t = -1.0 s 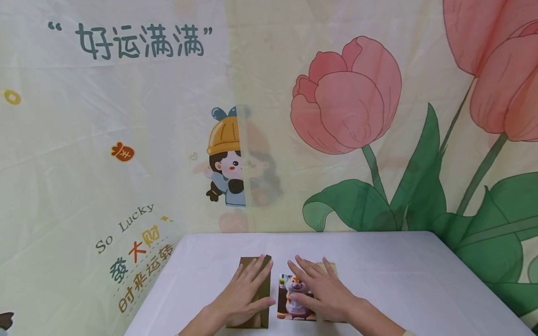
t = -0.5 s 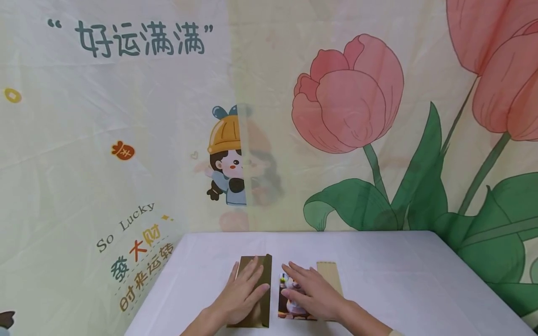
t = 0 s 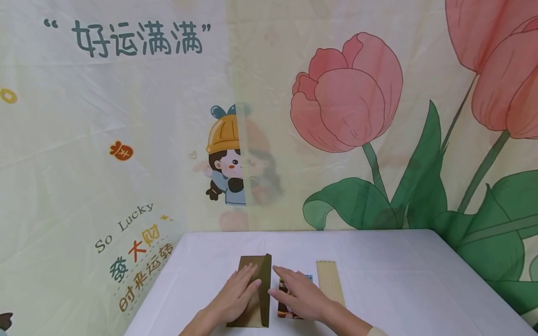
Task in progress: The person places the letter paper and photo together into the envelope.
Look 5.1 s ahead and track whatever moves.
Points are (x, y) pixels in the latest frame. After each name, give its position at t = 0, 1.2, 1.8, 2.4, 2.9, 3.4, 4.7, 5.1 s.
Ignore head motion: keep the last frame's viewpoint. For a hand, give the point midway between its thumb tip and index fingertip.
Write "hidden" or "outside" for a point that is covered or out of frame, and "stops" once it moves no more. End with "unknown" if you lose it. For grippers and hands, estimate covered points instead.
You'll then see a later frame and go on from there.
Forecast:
right hand: (270, 278) (252, 284) (250, 287) (259, 281) (269, 277) (275, 279) (278, 288) (275, 289)

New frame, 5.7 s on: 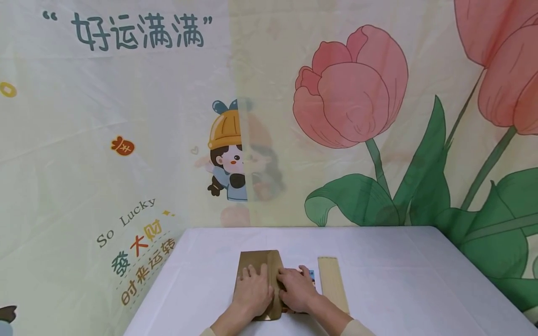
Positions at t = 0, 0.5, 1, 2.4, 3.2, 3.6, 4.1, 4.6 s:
left hand: (265, 279) (263, 277) (265, 278) (255, 268) (257, 271) (259, 261) (250, 260) (250, 258)

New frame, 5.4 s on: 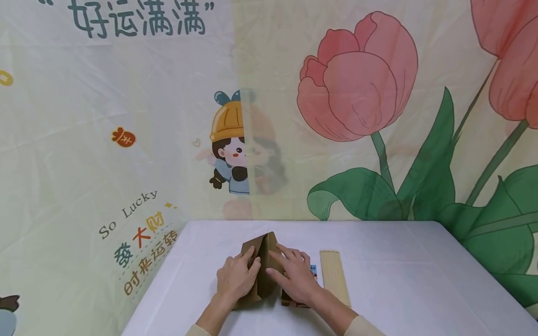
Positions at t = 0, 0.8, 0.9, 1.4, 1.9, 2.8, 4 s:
right hand: (267, 261) (304, 261) (307, 263) (308, 266) (308, 267) (308, 269) (308, 276)

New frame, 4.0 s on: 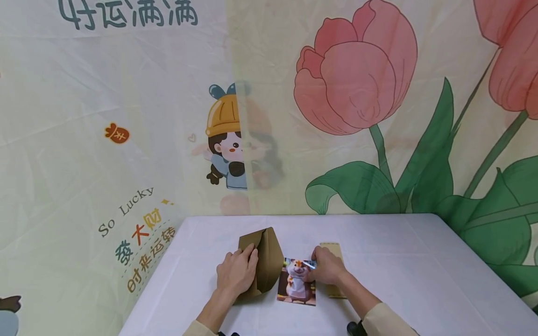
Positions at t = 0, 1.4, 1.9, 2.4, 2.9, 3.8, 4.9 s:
cartoon hamster photo: (298, 281) (299, 275) (303, 274) (300, 275) (299, 279) (300, 263) (286, 248)
right hand: (306, 271) (305, 264) (308, 255) (304, 260) (303, 267) (309, 254) (297, 240)

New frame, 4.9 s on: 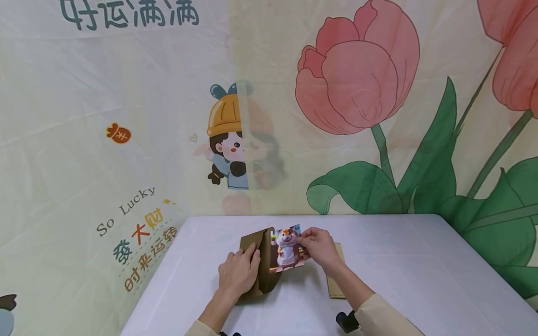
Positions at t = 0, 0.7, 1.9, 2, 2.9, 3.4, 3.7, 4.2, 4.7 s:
cartoon hamster photo: (287, 248) (275, 257) (268, 263) (268, 263) (265, 264) (263, 265) (262, 265) stops
right hand: (298, 241) (284, 247) (274, 251) (274, 251) (271, 254) (268, 255) (268, 258) (264, 260) (264, 260)

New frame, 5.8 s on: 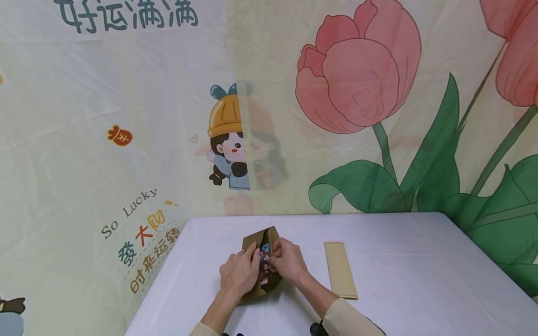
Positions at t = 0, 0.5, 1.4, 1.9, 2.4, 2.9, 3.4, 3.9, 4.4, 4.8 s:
right hand: (268, 257) (269, 253) (288, 245) (297, 245) (306, 243) (313, 244) (321, 245) (323, 244) (327, 245) (331, 251)

